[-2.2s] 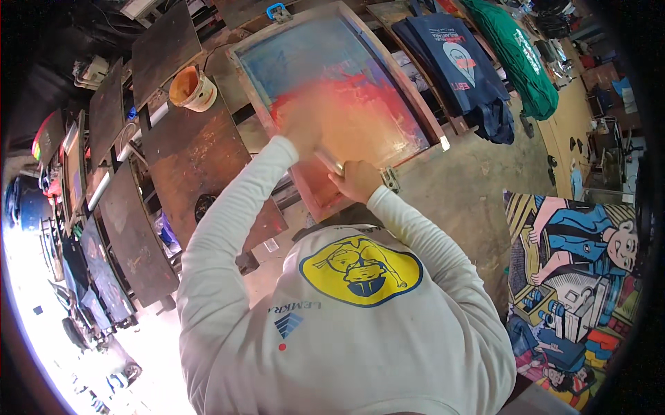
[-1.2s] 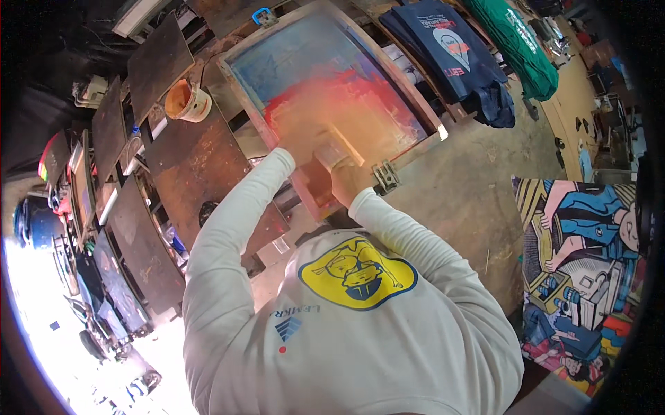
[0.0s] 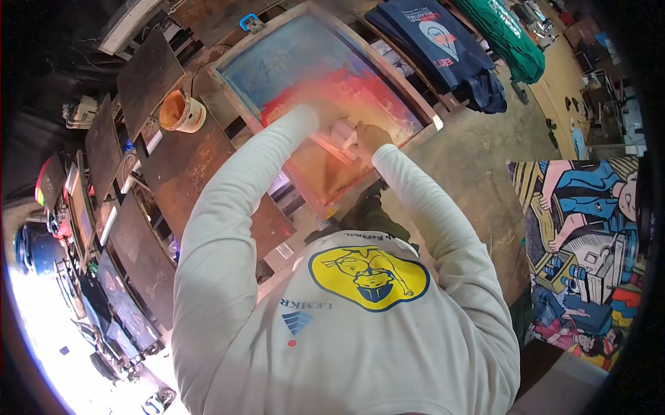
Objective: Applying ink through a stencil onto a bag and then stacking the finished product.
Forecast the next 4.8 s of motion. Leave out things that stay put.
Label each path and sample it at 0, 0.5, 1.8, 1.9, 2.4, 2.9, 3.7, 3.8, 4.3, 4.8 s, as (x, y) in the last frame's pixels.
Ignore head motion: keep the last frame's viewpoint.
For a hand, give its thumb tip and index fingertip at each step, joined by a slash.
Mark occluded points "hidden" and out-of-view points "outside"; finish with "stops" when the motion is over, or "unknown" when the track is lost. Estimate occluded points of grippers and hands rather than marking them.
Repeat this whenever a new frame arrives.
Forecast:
wooden squeegee: (341, 138) (335, 127) (343, 154) (344, 159) (341, 146) (363, 145) (318, 177) (321, 166) (339, 153) (344, 173)
left hand: (330, 127)/(338, 120) (324, 125)/(334, 112) (342, 176)/(335, 152) (336, 180)/(335, 152) (332, 152)/(344, 133) (367, 169)/(355, 148) (303, 167)/(325, 159) (306, 159)/(325, 152) (319, 153)/(322, 146) (331, 179)/(327, 165)
right hand: (352, 146)/(360, 133) (350, 135)/(355, 115) (355, 151)/(350, 143) (355, 158)/(354, 152) (358, 151)/(361, 142) (374, 142)/(364, 136) (333, 185)/(337, 175) (339, 177)/(342, 167) (355, 152)/(353, 146) (357, 168)/(356, 160)

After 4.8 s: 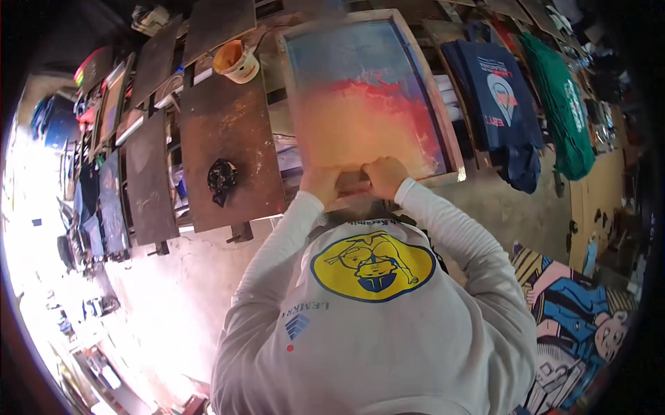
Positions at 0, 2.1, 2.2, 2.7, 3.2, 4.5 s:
wooden squeegee: (352, 181) (388, 147) (389, 143) (318, 156) (347, 149) (372, 146)
left hand: (338, 180)/(341, 166) (378, 128)/(388, 131) (380, 129)/(390, 131) (317, 140)/(328, 141) (346, 135)/(358, 129) (354, 136)/(363, 133)
right hand: (366, 182)/(370, 174) (386, 160)/(394, 161) (383, 160)/(391, 162) (321, 178)/(331, 174) (351, 169)/(364, 164) (385, 168)/(389, 160)

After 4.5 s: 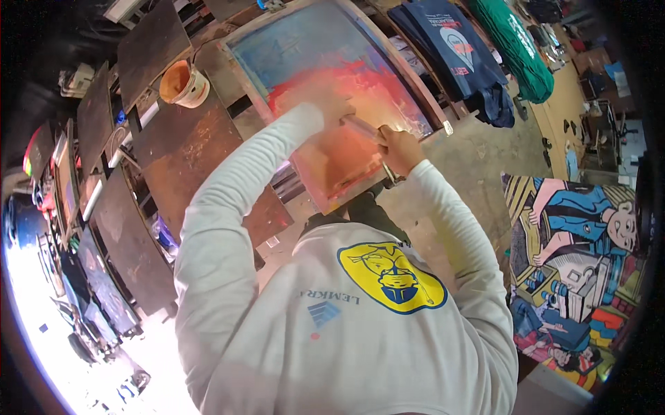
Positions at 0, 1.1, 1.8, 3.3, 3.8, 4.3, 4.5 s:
wooden squeegee: (359, 128) (348, 154) (359, 169) (387, 114) stops
left hand: (336, 123)/(344, 118) (332, 165)/(329, 150) (344, 189)/(336, 168) (330, 176)/(293, 167) (321, 171)/(286, 167) (294, 168)/(289, 175) (264, 129)/(262, 136)
right hand: (381, 146)/(382, 136) (367, 143)/(354, 140) (382, 156)/(364, 149) (424, 110)/(423, 102) (409, 88)/(410, 71) (414, 91)/(412, 77) (416, 84)/(415, 71)

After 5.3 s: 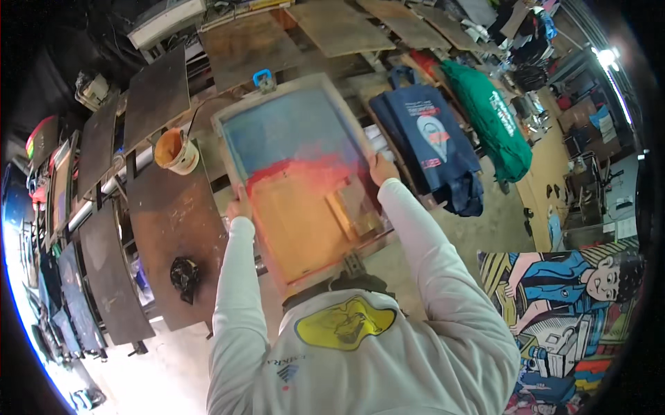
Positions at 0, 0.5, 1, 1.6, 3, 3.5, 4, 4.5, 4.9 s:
wooden squeegee: (353, 211) (353, 211) (353, 211) (353, 211) (304, 227) (304, 239) (305, 227) (314, 226) (316, 225)
left hand: (242, 183)/(240, 203) (240, 186)/(239, 207) (240, 199)/(241, 212) (262, 242)/(256, 247) (267, 258)/(268, 266) stops
right hand: (372, 153)/(377, 158) (371, 155)/(378, 163) (368, 152)/(376, 159) (383, 210)/(385, 197) (335, 234)/(325, 217) (336, 238)/(329, 224) (337, 233)/(333, 217) (345, 229)/(342, 214) (346, 229)/(344, 213)

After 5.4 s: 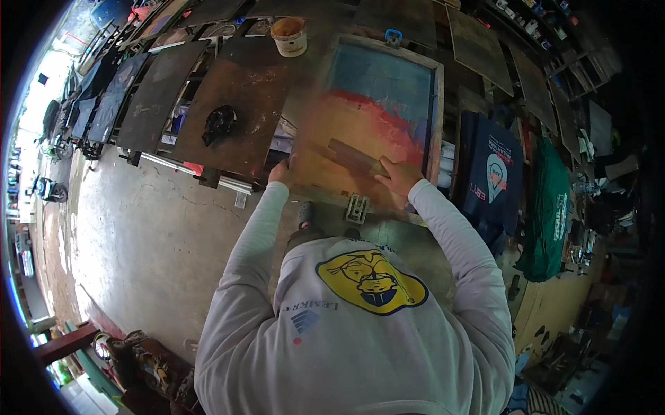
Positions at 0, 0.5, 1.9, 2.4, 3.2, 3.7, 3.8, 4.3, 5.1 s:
wooden screen printing frame: (371, 120) (371, 120) (371, 120) (371, 120) (372, 121) (373, 121) (374, 121) (377, 117) (379, 109)
wooden squeegee: (356, 159) (352, 158) (354, 150) (389, 133) (419, 150) stops
left hand: (296, 156)/(289, 165) (295, 153)/(286, 167) (294, 153)/(286, 165) (295, 156)/(286, 167) (309, 124)/(296, 125) (312, 119)/(298, 128) (313, 118)/(299, 128) (309, 115)/(296, 126) (306, 108)/(292, 120)
right hand: (378, 177)/(385, 164) (374, 178)/(381, 163) (374, 171)/(381, 157) (393, 160)/(398, 158) (434, 174)/(437, 178) (439, 165)/(435, 173) (441, 165)/(437, 174) (444, 164)/(440, 169) (450, 157)/(443, 158)

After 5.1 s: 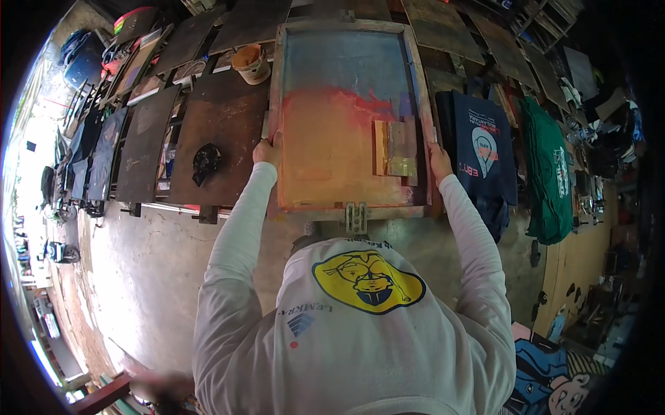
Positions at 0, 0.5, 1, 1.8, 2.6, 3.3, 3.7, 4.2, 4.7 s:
wooden screen printing frame: (349, 114) (352, 112) (355, 96) (237, 146) (116, 296) (78, 263) (74, 236) (70, 191) (89, 136)
left hand: (280, 131)/(271, 145) (278, 120)/(269, 134) (271, 116)/(262, 131) (180, 222)/(186, 210) (139, 350)/(140, 335) (87, 319)/(90, 308) (74, 282)/(78, 271) (56, 210)/(62, 202) (67, 148)/(77, 140)
right hand: (431, 142)/(426, 144) (443, 135)/(433, 141) (448, 138)/(439, 141) (370, 123)/(357, 125) (166, 236)/(168, 234) (122, 215)/(122, 220) (114, 205)/(115, 209) (109, 193)/(111, 190) (113, 133)/(127, 124)

